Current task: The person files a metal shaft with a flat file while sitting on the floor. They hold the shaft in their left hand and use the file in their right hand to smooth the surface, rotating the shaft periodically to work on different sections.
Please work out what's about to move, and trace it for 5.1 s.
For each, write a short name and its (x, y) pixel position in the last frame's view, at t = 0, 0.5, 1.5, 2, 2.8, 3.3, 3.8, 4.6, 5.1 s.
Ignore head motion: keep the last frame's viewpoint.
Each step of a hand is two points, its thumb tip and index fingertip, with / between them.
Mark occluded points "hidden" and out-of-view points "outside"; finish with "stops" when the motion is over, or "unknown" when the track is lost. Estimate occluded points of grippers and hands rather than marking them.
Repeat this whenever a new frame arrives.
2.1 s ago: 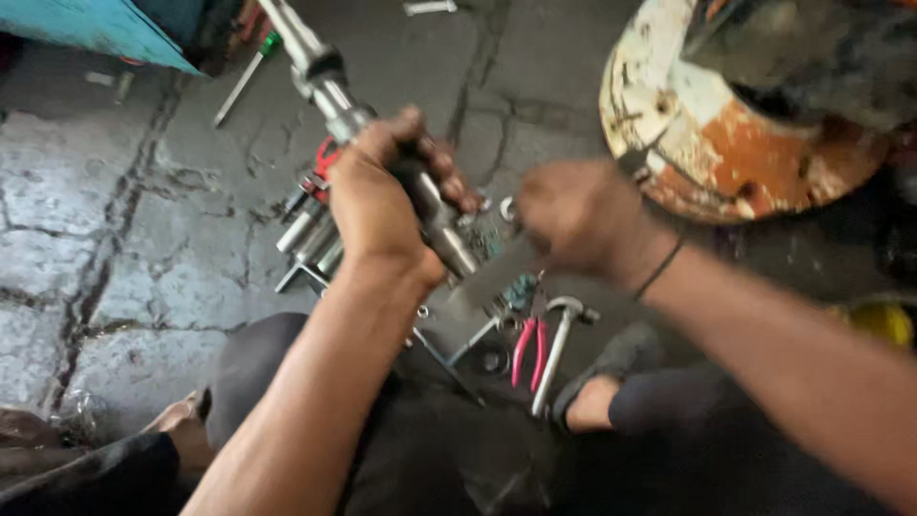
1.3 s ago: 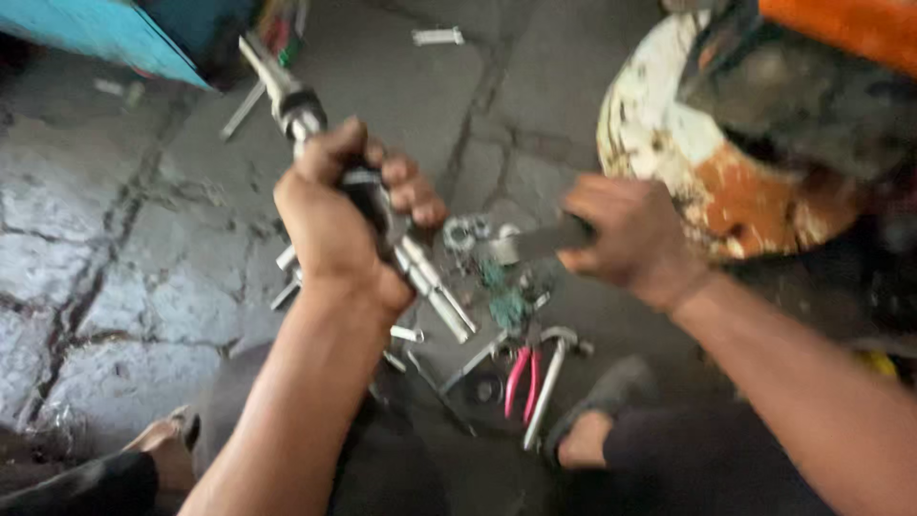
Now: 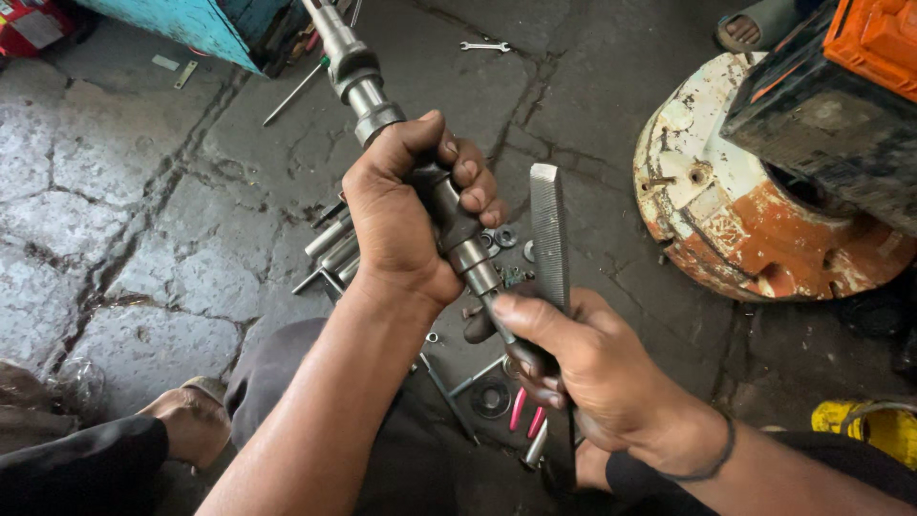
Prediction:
steel crankshaft: (415, 172) (363, 155) (319, 125) (338, 133) (339, 136) (345, 129) (332, 142) (390, 149) (377, 142)
flat metal file: (556, 341) (595, 320) (569, 313) (574, 320) (571, 316) (562, 304) (630, 326) (548, 295) (563, 304)
left hand: (422, 117)/(434, 154) (359, 100)/(376, 135) (332, 88)/(352, 120) (343, 85)/(364, 120) (346, 93)/(366, 124) (344, 89)/(364, 120) (331, 95)/(351, 126) (389, 96)/(405, 135) (379, 92)/(399, 131)
right hand: (513, 308)/(495, 345) (584, 313)/(585, 319) (559, 342)/(549, 262) (564, 343)/(548, 266) (564, 340)/(544, 259) (565, 334)/(526, 248) (614, 339)/(587, 276) (490, 275)/(486, 296) (503, 296)/(500, 310)

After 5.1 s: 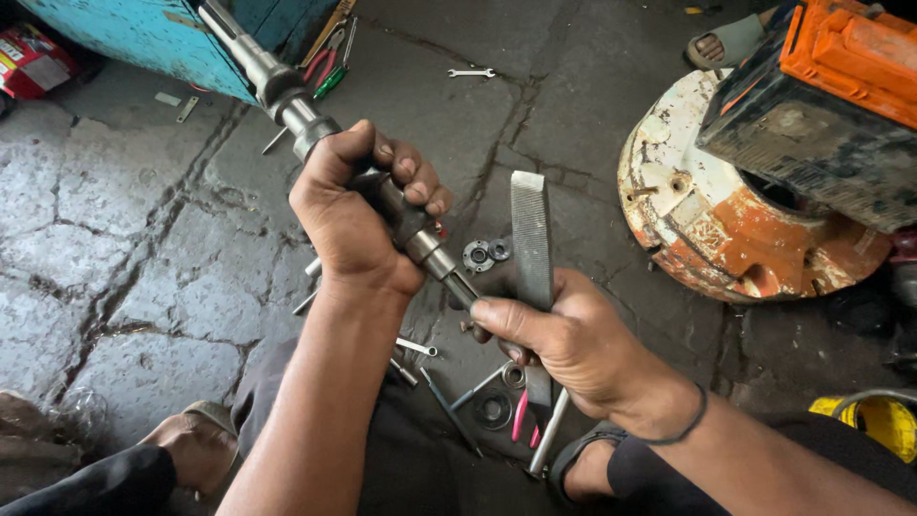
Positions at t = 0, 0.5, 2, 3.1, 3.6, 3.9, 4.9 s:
steel crankshaft: (352, 169) (358, 172) (380, 196) (393, 186) (392, 179) (396, 176) (381, 171)
flat metal file: (536, 312) (535, 309) (562, 306) (558, 324) (556, 315) (547, 317) (555, 308)
left hand: (353, 124)/(374, 158) (354, 128)/(375, 160) (370, 139)/(385, 179) (375, 141)/(410, 184) (320, 124)/(422, 164) (316, 126)/(428, 166) (307, 128)/(411, 169)
right hand: (479, 307)/(478, 321) (484, 315)/(478, 318) (511, 284)/(507, 300) (504, 303)/(504, 318) (500, 309)/(503, 318) (492, 304)/(493, 331) (486, 311)/(493, 295)

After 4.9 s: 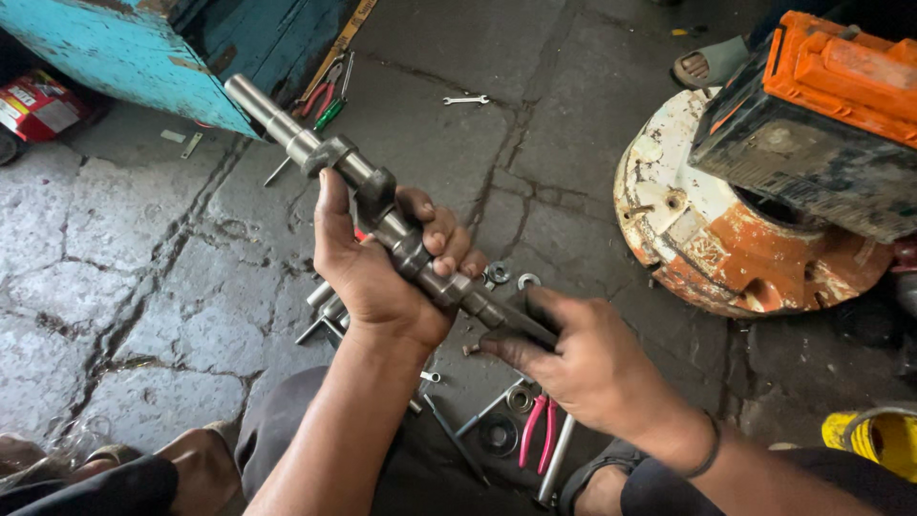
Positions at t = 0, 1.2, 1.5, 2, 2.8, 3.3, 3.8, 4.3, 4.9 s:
steel crankshaft: (384, 218) (376, 220) (383, 212) (397, 248) (397, 244) (391, 249) (400, 247) (399, 251) (404, 258)
flat metal file: (559, 344) (559, 356) (561, 347) (582, 336) (563, 345) (572, 328) (578, 325) (581, 332) (572, 321)
left hand: (313, 181)/(413, 216) (289, 185)/(403, 220) (352, 181)/(438, 214) (390, 185)/(407, 227) (414, 187)/(426, 228) (413, 192)/(425, 230) (409, 190)/(425, 229) (412, 191)/(428, 229) (416, 194)/(430, 230)
right hand: (491, 349)/(497, 332) (512, 320)/(522, 359) (502, 347)/(517, 370) (508, 339)/(545, 320) (503, 355)/(501, 300) (509, 357)/(522, 335) (508, 350)/(525, 303) (509, 351)/(508, 313) (499, 338)/(511, 298)

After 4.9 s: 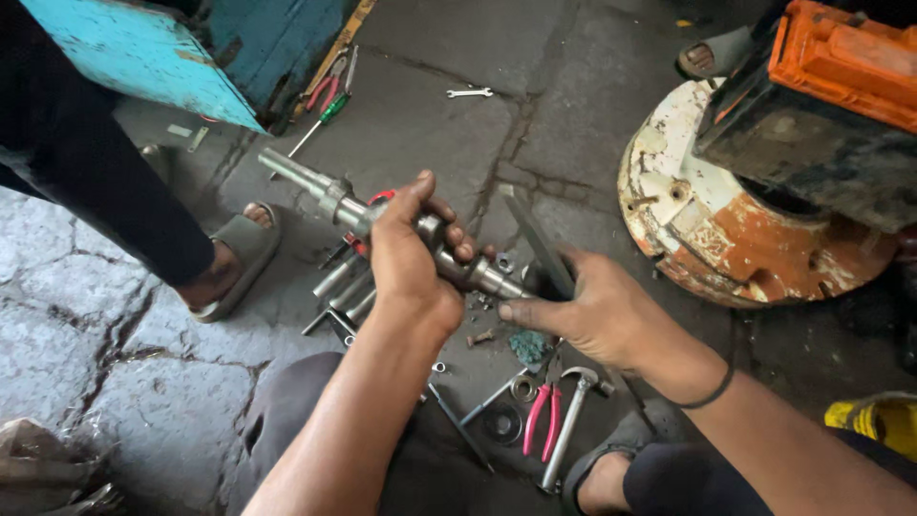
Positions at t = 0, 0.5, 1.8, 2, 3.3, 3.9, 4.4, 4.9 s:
steel crankshaft: (407, 235) (391, 241) (299, 205) (293, 210) (260, 239) (268, 238) (295, 234) (283, 237)
flat metal file: (573, 298) (584, 308) (587, 345) (547, 329) (459, 304) (481, 246) (561, 283) (517, 296)
left hand: (419, 172)/(433, 208) (409, 173)/(417, 210) (342, 149)/(351, 191) (341, 138)/(352, 185) (312, 158)/(325, 178) (313, 174)/(323, 202) (306, 169)/(322, 198) (339, 166)/(353, 193)
right hand: (500, 314)/(513, 276) (502, 314)/(520, 272) (573, 301)/(557, 303) (531, 315)/(522, 294) (460, 298)/(491, 260) (464, 276)/(481, 258) (560, 256)/(550, 224) (504, 301)/(527, 228)

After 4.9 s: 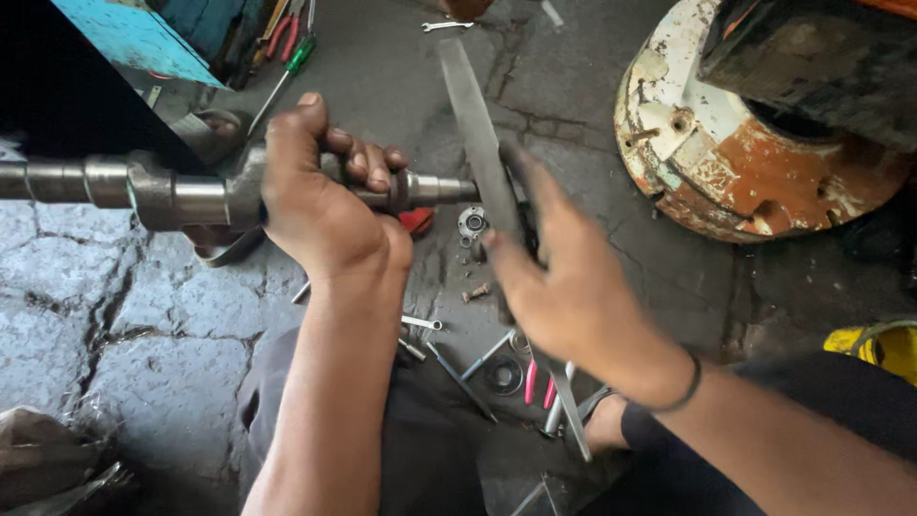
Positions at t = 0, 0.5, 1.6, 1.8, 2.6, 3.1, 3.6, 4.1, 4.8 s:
steel crankshaft: (244, 192) (245, 184) (279, 177) (302, 173) (304, 175) (301, 167) (291, 175) (274, 176) (312, 162)
flat metal file: (512, 244) (500, 284) (501, 298) (500, 293) (503, 294) (513, 280) (513, 285) (506, 311) (587, 251)
left hand: (298, 104)/(318, 136) (330, 105)/(335, 136) (377, 114)/(379, 139) (402, 121)/(393, 147) (415, 129)/(406, 158) (410, 132)/(399, 162) (389, 127)/(385, 152) (373, 119)/(376, 152) (325, 121)/(361, 159)
right hand: (498, 250)/(520, 167) (472, 244)/(476, 161) (485, 276)/(489, 172) (478, 263)/(494, 198) (487, 271)/(501, 190) (491, 271)/(506, 179) (492, 280)/(504, 183) (489, 290)/(513, 186) (558, 216)/(535, 172)

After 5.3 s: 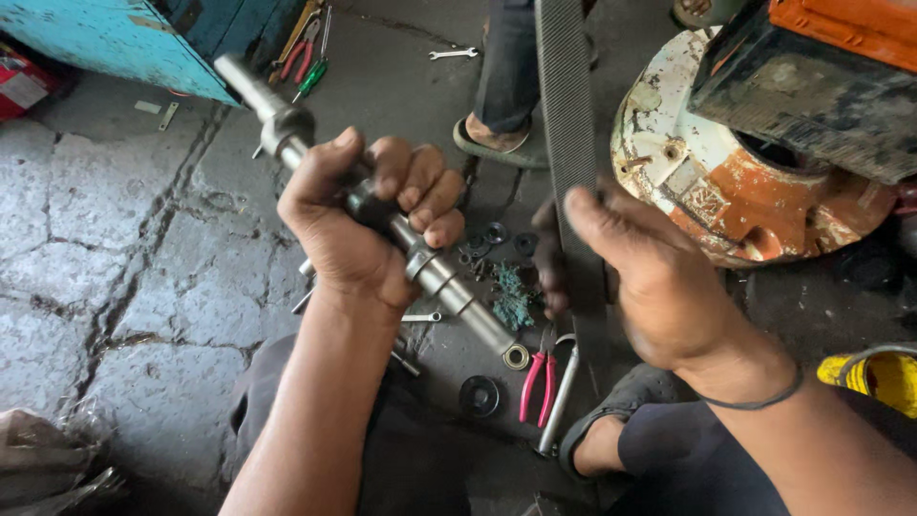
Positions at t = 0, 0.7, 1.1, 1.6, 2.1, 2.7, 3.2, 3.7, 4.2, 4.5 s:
steel crankshaft: (367, 206) (429, 220) (462, 205) (436, 178) (425, 178) (414, 189) (397, 184) (392, 186) (387, 187) (396, 185)
flat metal file: (576, 186) (490, 292) (536, 287) (521, 305) (551, 295) (542, 325) (526, 324) (532, 327) (527, 315) (524, 327)
left hand: (338, 132)/(380, 191) (440, 145)/(452, 181) (435, 148)/(491, 174) (434, 130)/(456, 178) (449, 159)/(459, 182) (444, 157)/(444, 195) (425, 153)/(429, 186) (423, 160)/(427, 195) (428, 167)/(431, 198) (434, 163)/(436, 189)
right hand: (581, 207)/(546, 230) (451, 318)/(467, 274) (493, 299)/(509, 289) (516, 277)/(538, 298) (515, 269)/(527, 262) (522, 290)/(550, 285) (532, 288)/(553, 278) (526, 299)/(551, 281) (528, 281)/(553, 274) (523, 290)/(546, 281)

